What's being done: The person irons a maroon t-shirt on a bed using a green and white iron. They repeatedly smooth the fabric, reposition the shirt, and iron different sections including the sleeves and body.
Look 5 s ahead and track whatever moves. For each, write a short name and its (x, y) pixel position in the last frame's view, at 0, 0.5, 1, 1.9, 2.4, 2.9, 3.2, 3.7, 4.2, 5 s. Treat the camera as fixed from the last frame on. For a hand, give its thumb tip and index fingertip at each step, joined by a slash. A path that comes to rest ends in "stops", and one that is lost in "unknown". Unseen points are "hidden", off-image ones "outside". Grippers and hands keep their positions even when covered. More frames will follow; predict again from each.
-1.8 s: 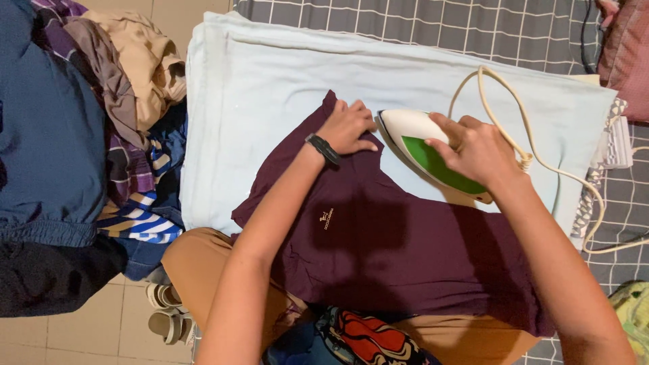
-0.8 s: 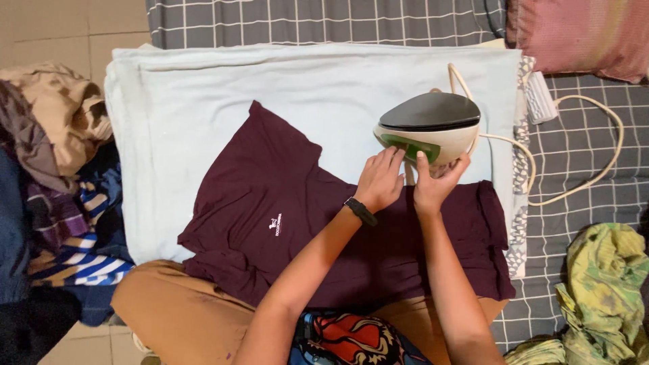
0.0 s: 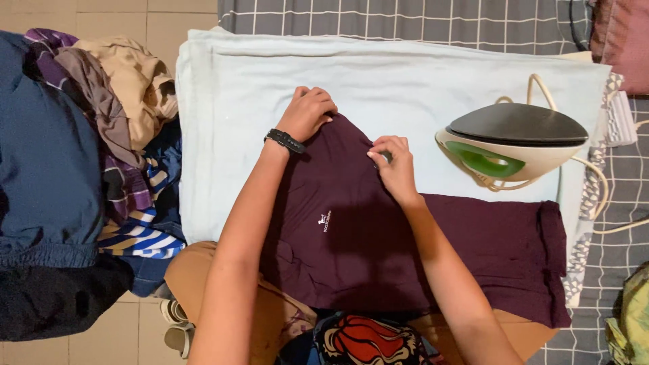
green and white iron: (512, 142) (512, 142) (512, 142) (512, 142) (512, 142) (512, 142) (512, 142) (512, 142) (512, 142) (507, 156)
left hand: (330, 119)/(333, 113) (337, 115)/(335, 112) (330, 97)/(326, 89) (290, 153)/(279, 159) (328, 153)/(329, 139) (349, 139)/(346, 108) (341, 110)/(343, 106) (335, 120)/(333, 114) (335, 101)/(332, 94) (382, 172)/(364, 145)
right hand: (369, 153)/(372, 150) (375, 149)/(380, 145) (370, 143)/(378, 129) (334, 92)/(345, 92) (395, 130)/(398, 128) (393, 146)/(399, 148) (376, 153)/(395, 148) (380, 155)/(386, 155) (381, 157)/(386, 160) (489, 179)/(532, 172)

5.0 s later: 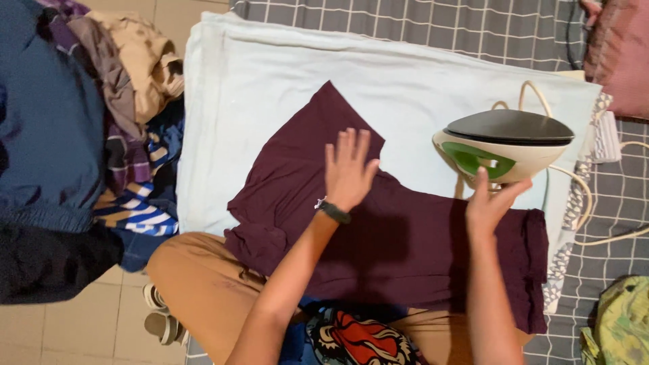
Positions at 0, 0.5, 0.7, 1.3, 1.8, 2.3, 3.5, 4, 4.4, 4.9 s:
green and white iron: (502, 147) (367, 132) (361, 137) (362, 138) (336, 138) (342, 118) (369, 138) (345, 137) (344, 125) (371, 133)
left hand: (377, 160)/(361, 131) (278, 144)/(269, 152) (280, 151)/(274, 158) (272, 162)/(269, 162) (272, 161)/(270, 162) (273, 157)/(268, 163) (265, 151)/(264, 161) (266, 152)/(263, 163) (267, 153)/(265, 161) (265, 149)/(263, 156)
right hand: (481, 173)/(523, 169) (375, 150)/(360, 124) (363, 150)/(350, 131) (374, 153)/(356, 134) (346, 152)/(331, 132) (342, 114)/(333, 88) (377, 148)/(363, 134) (350, 148)/(335, 135) (344, 125)/(335, 101) (367, 131)/(361, 106)

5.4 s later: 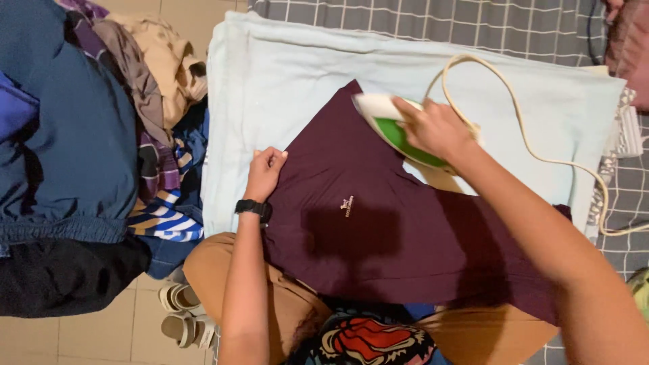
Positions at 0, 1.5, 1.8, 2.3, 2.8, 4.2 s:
green and white iron: (411, 132) (575, 184) stops
maroon t-shirt: (398, 225) (404, 236) (404, 232) (418, 244) (408, 231) (325, 167)
left hand: (285, 153)/(282, 161) (319, 147)/(313, 137) (311, 147)/(304, 147) (426, 225)/(413, 204) (392, 193)/(384, 171) (272, 216)/(268, 207)
right hand: (400, 124)/(392, 97) (552, 239)/(575, 233) (396, 164)/(401, 150) (388, 162)/(394, 123) (479, 175)/(507, 115) (441, 216)/(448, 198)

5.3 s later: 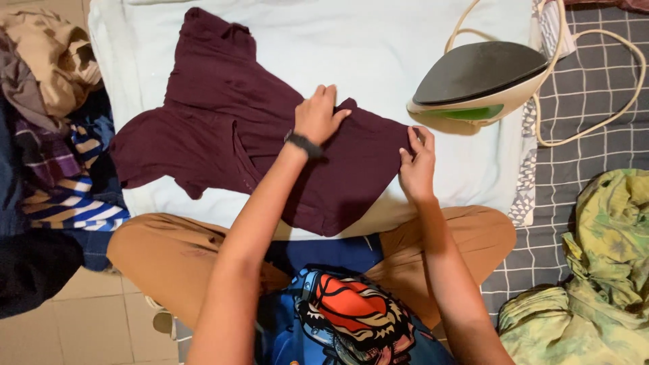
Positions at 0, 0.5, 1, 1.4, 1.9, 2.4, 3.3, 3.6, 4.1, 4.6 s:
green and white iron: (479, 85) (479, 85) (468, 101) (392, 165) (346, 135) (343, 157) (373, 155) (377, 152) (390, 159) (380, 178)
maroon t-shirt: (264, 137) (261, 135) (242, 137) stops
left hand: (346, 109)/(334, 96) (342, 92)/(342, 85) (397, 193)/(393, 156) (352, 232)/(348, 195) (348, 236)/(347, 203) (344, 252)/(347, 221) (331, 95)/(328, 97) (352, 149)/(348, 121) (349, 215)/(331, 164) (349, 217)/(330, 162)
right hand: (402, 150)/(407, 128) (403, 150)/(410, 128) (469, 125)/(507, 102) (396, 164)/(400, 131) (352, 127)/(348, 102) (355, 163)/(342, 135) (387, 160)/(376, 131) (385, 156)/(387, 126) (397, 158)/(401, 126) (392, 177)/(387, 147)

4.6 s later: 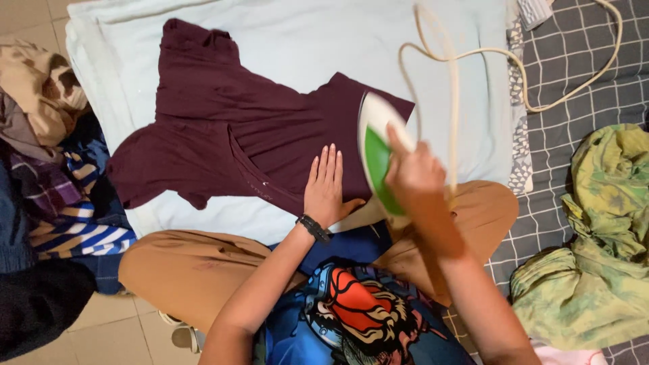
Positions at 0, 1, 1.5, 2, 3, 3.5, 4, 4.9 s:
green and white iron: (393, 157) (391, 124) (378, 163) (373, 145) (393, 163) (412, 140) (406, 171) (387, 175)
left hand: (363, 202)/(336, 151) (360, 210)/(334, 149) (350, 171)/(317, 118) (351, 174)/(313, 121) (361, 180)/(332, 128) (356, 198)/(335, 139) (364, 133)/(371, 100) (352, 137)/(335, 99)
right hand: (400, 155)/(391, 127) (393, 130)/(398, 89) (376, 165)/(364, 141) (379, 146)/(358, 120) (398, 163)/(394, 130) (415, 133)/(421, 98) (406, 178)/(414, 144) (386, 187)/(385, 149)

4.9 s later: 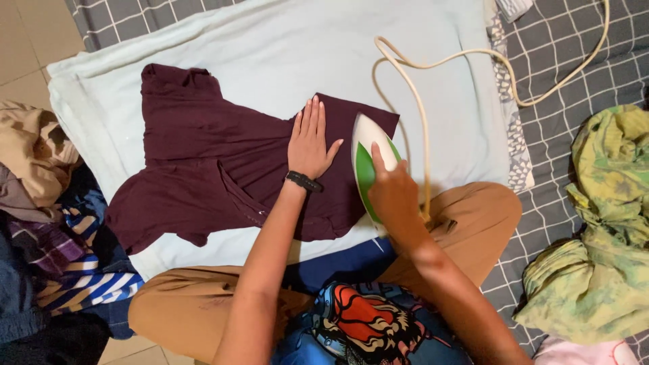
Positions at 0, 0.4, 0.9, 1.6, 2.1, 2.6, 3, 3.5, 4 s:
green and white iron: (381, 170) (377, 121) (350, 142) (351, 147) (374, 167) (350, 132) (369, 146) (390, 144) (404, 80)
left hand: (342, 137)/(319, 103) (349, 190)/(308, 141) (349, 193)/(304, 145) (347, 192)/(303, 142) (350, 192)/(305, 143) (350, 194)/(306, 143) (350, 192)/(304, 143) (349, 193)/(303, 143) (343, 174)/(303, 134)
right hand: (383, 182)/(375, 144) (380, 119)/(368, 84) (360, 140)/(338, 119) (354, 146)/(331, 123) (383, 166)/(355, 144) (354, 140)/(338, 103) (384, 140)/(364, 114) (400, 131)/(381, 104) (410, 66)/(412, 30)

